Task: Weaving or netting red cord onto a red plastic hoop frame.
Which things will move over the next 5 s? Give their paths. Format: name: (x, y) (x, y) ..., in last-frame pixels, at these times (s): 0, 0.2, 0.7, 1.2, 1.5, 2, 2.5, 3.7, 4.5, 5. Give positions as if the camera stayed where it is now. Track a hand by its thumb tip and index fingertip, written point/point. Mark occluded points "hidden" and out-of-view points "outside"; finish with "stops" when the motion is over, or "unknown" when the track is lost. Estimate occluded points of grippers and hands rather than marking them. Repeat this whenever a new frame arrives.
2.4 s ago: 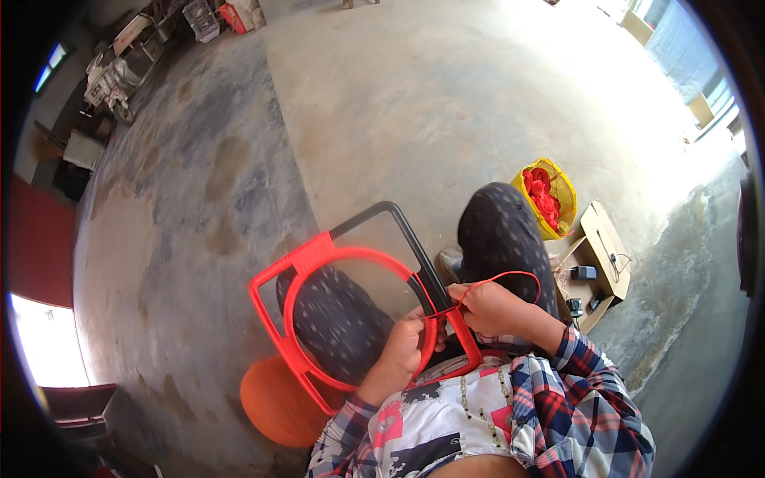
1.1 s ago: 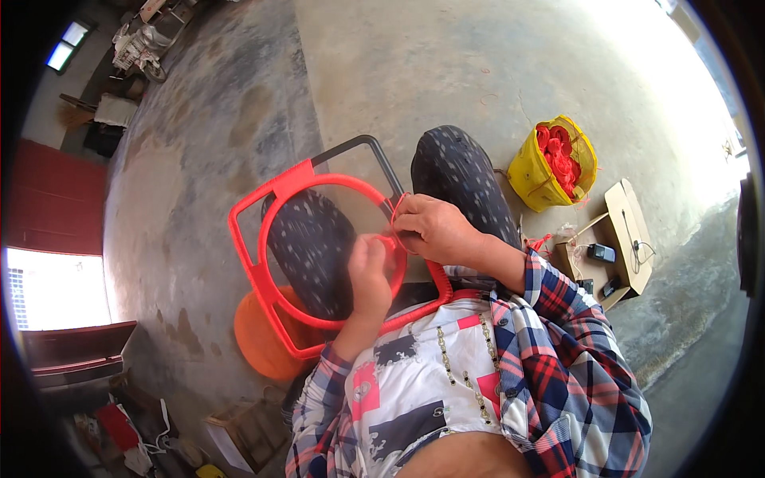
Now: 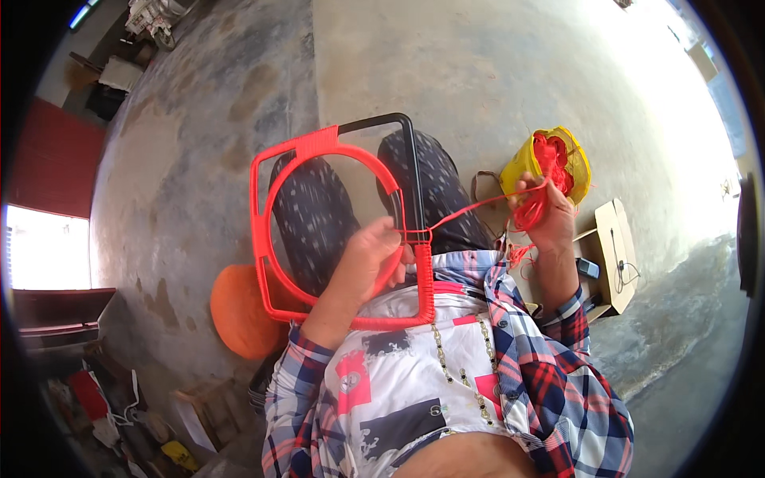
red and black hoop frame: (341, 222) (333, 226) (325, 225) (329, 220) (334, 217) (337, 218) (321, 220) (320, 221) stops
bundle of red cord: (531, 208) (560, 215) (546, 232) (395, 220) (397, 195) (373, 209) (364, 210) (426, 214) (495, 226) (416, 229)
left hand: (399, 233)/(408, 230) (390, 229)/(400, 233) (378, 236)/(391, 228) (374, 223)/(374, 205) (382, 228)/(384, 212) (366, 225)/(375, 206) (346, 224)/(357, 210) (378, 235)/(377, 231) (372, 221)/(382, 219) (360, 220)/(367, 220)
right hand: (554, 179)/(545, 178) (579, 191)/(570, 190) (563, 197)/(553, 199) (397, 228)/(397, 217) (420, 217)/(424, 204) (405, 220)/(410, 210) (387, 236)/(389, 217) (416, 222)/(418, 216) (499, 227)/(483, 218) (409, 214)/(408, 194)

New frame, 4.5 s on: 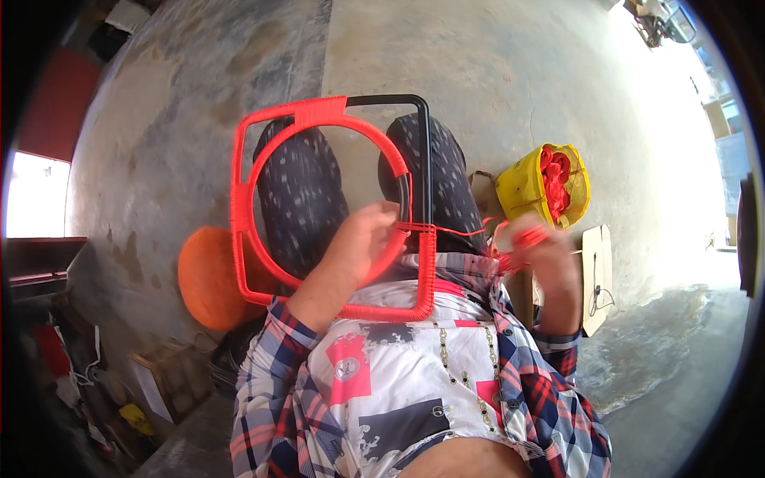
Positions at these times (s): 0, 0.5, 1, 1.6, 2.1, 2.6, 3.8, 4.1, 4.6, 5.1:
bundle of red cord: (521, 245) (440, 231) (493, 227) (456, 222) (509, 240) (484, 240) (449, 235) (447, 227) (491, 246) (453, 225)
left hand: (391, 213)/(401, 211) (377, 208)/(384, 210) (372, 199)/(385, 201) (388, 221)/(406, 215) (387, 226)/(388, 229) (390, 226)/(402, 227) (397, 235)/(410, 234) (400, 233)/(410, 231) (400, 231)/(409, 225) (401, 229)/(411, 222)
right hand: (525, 247)/(511, 235) (437, 214)/(438, 191) (503, 230)/(500, 220) (448, 233)/(444, 235) (498, 238)/(498, 254) (487, 211)/(483, 233) (425, 233)/(420, 227) (420, 238)/(418, 227) (486, 229)/(489, 250) (436, 221)/(428, 224)

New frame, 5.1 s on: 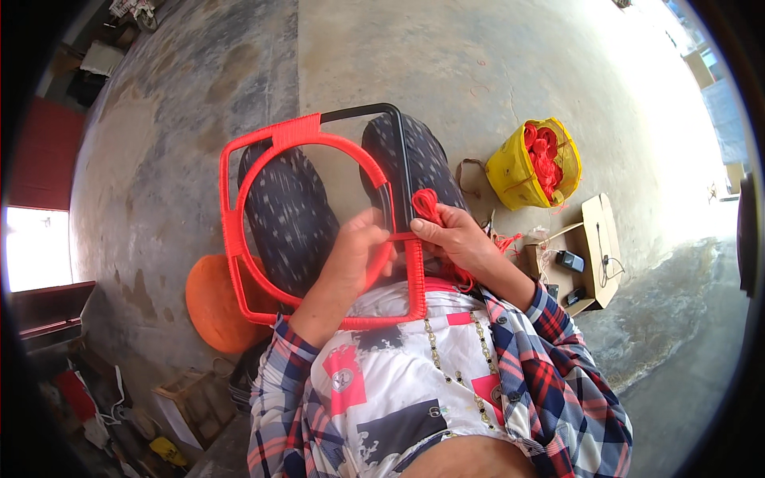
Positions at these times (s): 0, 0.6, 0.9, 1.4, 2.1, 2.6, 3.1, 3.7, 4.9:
bundle of red cord: (435, 220) (432, 223) (432, 225) (535, 219) (400, 192) (471, 214) (438, 229) (588, 182) (406, 211)
left hand: (384, 232)/(394, 223) (376, 235)/(396, 226) (383, 236)/(399, 228) (378, 232)/(395, 223) (376, 230)/(375, 212) (384, 228)/(395, 210) (392, 235)/(390, 230) (368, 205)/(389, 217) (352, 210)/(365, 219)
right hand: (417, 219)/(410, 223) (415, 234)/(410, 227) (415, 233)/(407, 225) (542, 178)/(530, 181) (428, 213)/(437, 196) (504, 211)/(502, 215) (438, 225)/(443, 212) (600, 167)/(587, 157) (441, 217)/(437, 203)

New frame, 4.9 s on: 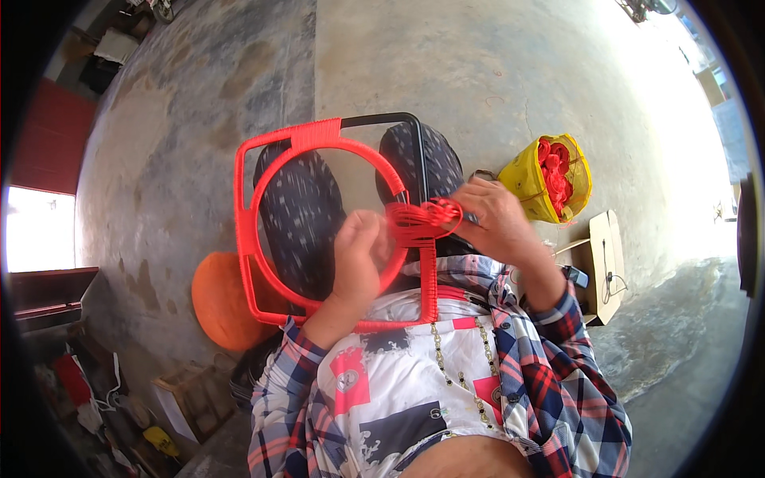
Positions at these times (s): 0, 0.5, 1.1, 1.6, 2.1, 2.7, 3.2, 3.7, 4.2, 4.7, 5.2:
bundle of red cord: (421, 220) (520, 239) (543, 221) (413, 207) (389, 184) (623, 225) (474, 226) (489, 270) (388, 234) (545, 203) (464, 215)
left hand: (368, 215)/(381, 225) (395, 224)/(405, 224) (394, 240)/(393, 238) (378, 217)/(380, 199) (394, 234)/(398, 219) (398, 222)/(405, 210) (404, 239)/(402, 235) (388, 215)/(401, 212) (375, 218)/(383, 223) (372, 207)/(386, 203) (393, 231)/(405, 229)
right hand: (454, 227)/(451, 214) (529, 212)/(525, 235) (556, 208)/(549, 209) (431, 204)/(415, 182) (425, 240)/(431, 228) (633, 203)/(624, 194) (479, 215)/(483, 214) (488, 270)/(480, 251) (426, 228)/(424, 201) (551, 201)/(542, 196) (451, 229)/(445, 234)

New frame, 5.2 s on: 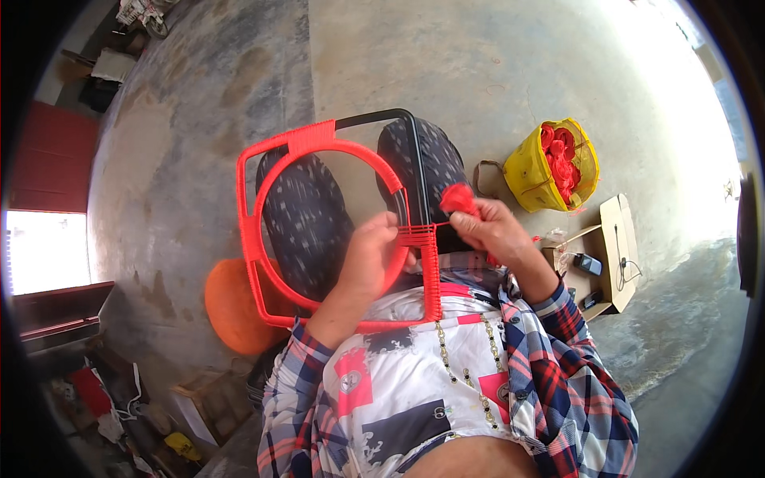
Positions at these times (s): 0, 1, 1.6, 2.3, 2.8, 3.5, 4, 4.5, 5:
bundle of red cord: (464, 209) (415, 195) (471, 209) (449, 220) (594, 190) (442, 233) (448, 225) (521, 196) (525, 223)
left hand: (392, 230)/(405, 228) (387, 223)/(388, 211) (399, 231)/(406, 215) (403, 235)/(400, 235) (385, 222)/(398, 224) (394, 223)/(404, 217) (363, 212)/(380, 214) (385, 214)/(404, 206) (386, 224)/(393, 224)
right hand: (451, 225)/(446, 230) (427, 207)/(431, 193) (486, 215)/(487, 214) (442, 224)/(447, 218) (613, 158)/(608, 162) (432, 228)/(426, 200) (475, 231)/(465, 217) (517, 176)/(504, 170) (516, 219)/(522, 236)

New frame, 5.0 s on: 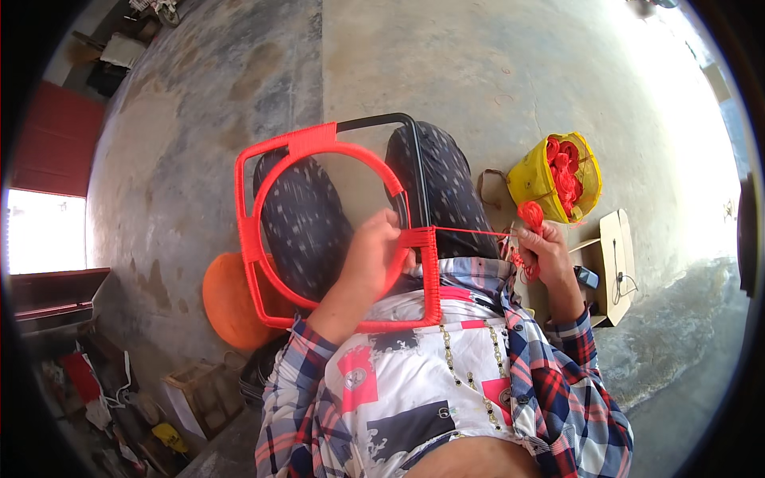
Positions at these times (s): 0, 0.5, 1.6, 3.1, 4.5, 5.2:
bundle of red cord: (530, 234) (426, 198) (589, 208) (402, 224) (481, 246) (437, 226)
left hand: (395, 227)/(401, 227) (391, 216)/(401, 208) (404, 223)/(413, 214) (381, 213)/(391, 218) (394, 235)/(396, 235) (391, 243)/(405, 238)
right hand: (522, 230)/(527, 246) (448, 204)/(443, 190) (602, 190)/(596, 178) (424, 220)/(424, 185) (467, 253)/(471, 265) (429, 228)/(411, 229)

